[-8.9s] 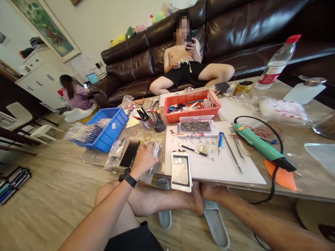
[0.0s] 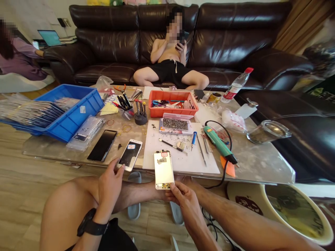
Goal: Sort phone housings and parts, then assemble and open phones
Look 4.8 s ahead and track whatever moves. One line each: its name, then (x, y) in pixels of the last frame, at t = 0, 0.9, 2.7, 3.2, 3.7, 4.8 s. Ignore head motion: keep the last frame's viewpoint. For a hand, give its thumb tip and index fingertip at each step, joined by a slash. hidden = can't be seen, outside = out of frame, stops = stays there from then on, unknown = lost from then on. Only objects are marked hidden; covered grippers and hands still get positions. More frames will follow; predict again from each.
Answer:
white phone screen panel with red stamp: (164, 169) hidden hidden (148, 191) (148, 191) hidden
open phone chassis with battery: hidden (164, 172) (161, 168) (161, 168) (163, 166) (157, 200)
phone motherboard: hidden (165, 157) (164, 155) (164, 155) (166, 152) (156, 176)
left hand: (123, 165)/(120, 159) (161, 165)/(154, 153) unknown
right hand: (170, 182)/(165, 184) (169, 188)/(162, 189) (165, 178)/(159, 185) (165, 178)/(161, 185) (169, 178)/(161, 184) (168, 212)/(184, 232)

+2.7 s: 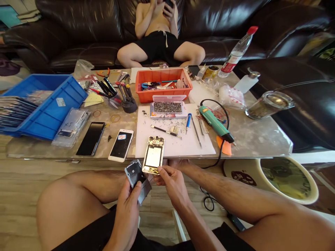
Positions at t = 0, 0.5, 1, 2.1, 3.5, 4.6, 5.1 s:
open phone chassis with battery: (153, 155) (154, 155) (155, 153) (148, 188) (157, 204) (159, 208) (160, 210)
phone motherboard: (156, 142) (155, 142) (158, 139) (147, 165) (157, 177) (161, 200) (162, 190)
right hand: (157, 165)/(153, 172) (158, 165)/(155, 172) (161, 165)/(155, 170) (160, 198)/(178, 214) (167, 177)/(170, 176) (179, 204)/(177, 210) (180, 189)/(177, 192)

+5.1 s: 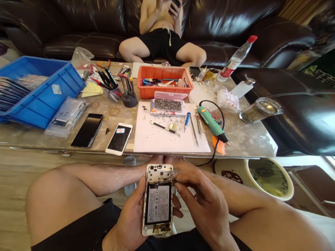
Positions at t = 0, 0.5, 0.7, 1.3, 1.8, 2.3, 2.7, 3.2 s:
white phone screen panel with red stamp: hidden hidden hidden hidden (150, 178) (151, 177) (152, 179) (152, 184)
open phone chassis with battery: (159, 200) (158, 202) (157, 202) (161, 204) (161, 201) (164, 199) stops
phone motherboard: (161, 181) (161, 174) (159, 173) (164, 176) (166, 176) (168, 176) stops
left hand: (147, 175)/(174, 188) (147, 176)/(175, 189) (148, 176)/(173, 188) (154, 176)/(173, 187) (154, 177)/(159, 176) (160, 177)/(161, 173) (161, 180)/(158, 171) (165, 187)/(158, 166)
right hand: (178, 181)/(177, 183) (175, 174)/(171, 171) (175, 173)/(169, 171) (176, 169)/(171, 168) (173, 177)/(172, 180) stops

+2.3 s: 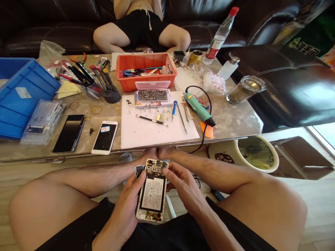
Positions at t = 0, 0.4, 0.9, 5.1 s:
left hand: (147, 170)/(150, 166) (148, 173)/(148, 164) (154, 180)/(147, 160) (155, 153)/(153, 154)

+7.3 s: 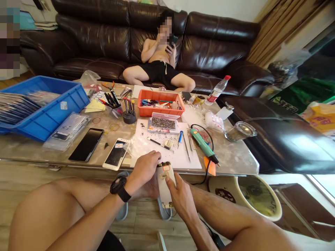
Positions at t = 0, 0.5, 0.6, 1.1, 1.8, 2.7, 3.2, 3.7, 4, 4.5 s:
white phone screen panel with red stamp: (166, 184) (168, 185) (168, 185) (166, 185) (166, 193) (169, 185) (169, 173) (163, 161) (159, 164) (111, 143)
clear plastic bag: (139, 147) (144, 147) (144, 146) (155, 149) (158, 160) (163, 162) (160, 159) (162, 158) (159, 165) (111, 149)
left hand: (157, 160)/(160, 164) (159, 164)/(163, 166) (158, 164)/(163, 165) (159, 166)/(163, 160) (164, 170)/(166, 163) (166, 176)/(171, 169) (171, 170)/(174, 164) (165, 175)/(171, 173) (154, 166)/(159, 172) (107, 150)/(112, 148)
right hand: (168, 177)/(168, 182) (170, 176)/(168, 182) (170, 175)/(168, 181) (166, 178)/(167, 184) (164, 177)/(163, 183) (166, 172)/(164, 175) unknown

